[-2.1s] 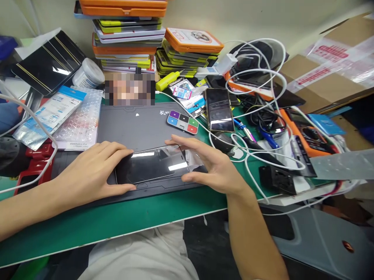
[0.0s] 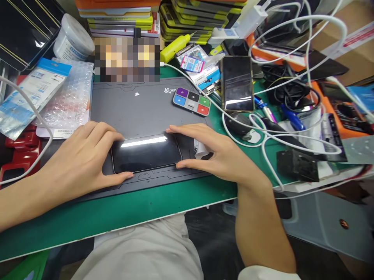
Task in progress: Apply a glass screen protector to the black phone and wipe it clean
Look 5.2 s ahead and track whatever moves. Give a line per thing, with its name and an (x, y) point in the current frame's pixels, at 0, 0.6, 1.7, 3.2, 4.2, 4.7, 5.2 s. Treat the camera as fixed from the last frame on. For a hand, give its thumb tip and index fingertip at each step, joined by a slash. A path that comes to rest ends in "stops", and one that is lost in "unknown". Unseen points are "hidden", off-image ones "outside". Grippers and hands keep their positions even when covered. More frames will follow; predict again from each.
left hand: (132, 173)/(123, 143) (132, 171)/(121, 142) (127, 166)/(121, 140) unknown
right hand: (173, 165)/(166, 129) (173, 164)/(166, 128) (173, 163)/(165, 128) (175, 159)/(167, 128) stops

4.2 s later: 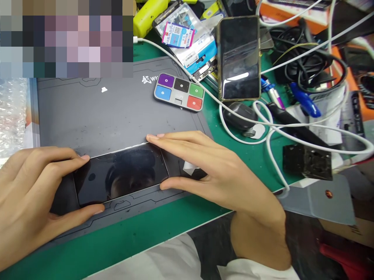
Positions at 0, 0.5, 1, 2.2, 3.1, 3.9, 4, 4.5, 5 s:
small white cleaning wipe: (189, 166) (189, 166) (189, 166) (189, 166) (189, 166) (189, 166) (189, 166) (177, 159) (160, 166)
right hand: (159, 177)/(141, 140) (157, 179)/(142, 140) (157, 180)/(144, 139) (76, 243)/(80, 190) (136, 205)/(128, 176) (182, 199)/(157, 168) (196, 200)/(166, 163) (178, 165)/(168, 161) (168, 179)/(149, 175)

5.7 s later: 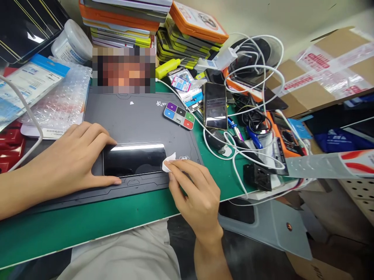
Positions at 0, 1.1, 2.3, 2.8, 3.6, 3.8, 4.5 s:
small white cleaning wipe: (169, 163) (142, 165) (165, 159) (163, 153) (131, 149) (162, 152) (150, 157)
left hand: (120, 174)/(113, 146) (120, 175)/(113, 144) (121, 174)/(113, 147) (120, 173)/(114, 146) (117, 166)/(111, 143) (120, 174)/(114, 146) (122, 179)/(114, 146)
right hand: (173, 172)/(162, 165) (141, 178)/(133, 172) (169, 169)/(157, 160) (165, 159)/(153, 150) (131, 162)/(122, 149) (164, 156)/(154, 146) (144, 161)/(142, 154)

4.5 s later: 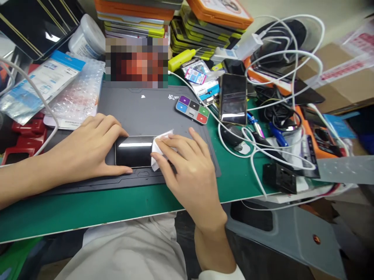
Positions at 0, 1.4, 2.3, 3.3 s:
small white cleaning wipe: (160, 149) (190, 151) (189, 150) (185, 150)
left hand: (131, 169)/(124, 139) (117, 160)/(142, 145) (115, 161)/(146, 148) (108, 144)/(126, 139)
right hand: (154, 152)/(152, 146) (196, 145)/(187, 140) (196, 146)/(187, 141) (192, 144)/(183, 140)

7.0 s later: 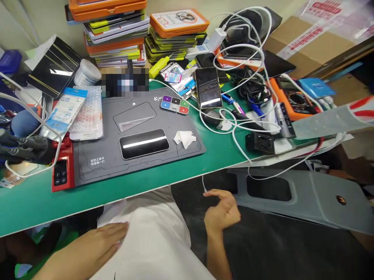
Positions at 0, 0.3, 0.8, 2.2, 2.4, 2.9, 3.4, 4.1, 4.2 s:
small white cleaning wipe: (185, 138) (185, 138) (179, 137) (155, 146) (153, 137) (151, 145) (140, 149) (119, 141) (120, 151)
left hand: (120, 250)/(137, 236) (124, 177)/(122, 154) (127, 159)/(120, 139) (113, 150)/(120, 140) (113, 149)/(121, 140) (111, 151)/(122, 140) (111, 151)/(122, 141) (115, 145)/(118, 131) (115, 145)/(118, 131)
right hand: (220, 192)/(208, 185) (196, 157)/(193, 148) (180, 139)/(177, 136) (153, 158)/(148, 143) (152, 147)/(148, 134) (150, 158)/(145, 142) (136, 164)/(134, 145) (111, 168)/(119, 144) (112, 173)/(119, 148)

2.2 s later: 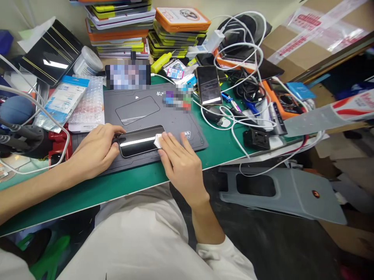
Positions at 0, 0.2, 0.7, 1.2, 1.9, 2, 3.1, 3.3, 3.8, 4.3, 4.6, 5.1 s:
small white cleaning wipe: (158, 141) (156, 132) (155, 140) (144, 143) (122, 135) (123, 146) (182, 128) stops
left hand: (115, 143)/(122, 134) (116, 143)/(123, 134) (113, 144)/(125, 134) (113, 145)/(125, 135) (119, 137)/(121, 124) (119, 137)/(121, 123) (132, 126)/(126, 102) (128, 123)/(128, 101) (127, 119)/(128, 103) (124, 123)/(127, 107) (124, 118)/(126, 107) (120, 125)/(130, 107)
right hand: (158, 152)/(152, 137) (157, 141)/(151, 129) (155, 152)/(149, 135) (140, 158)/(138, 138) (113, 163)/(121, 138) (114, 168)/(121, 142) (186, 135)/(187, 112) (183, 135)/(184, 115) (183, 133)/(183, 116) stops

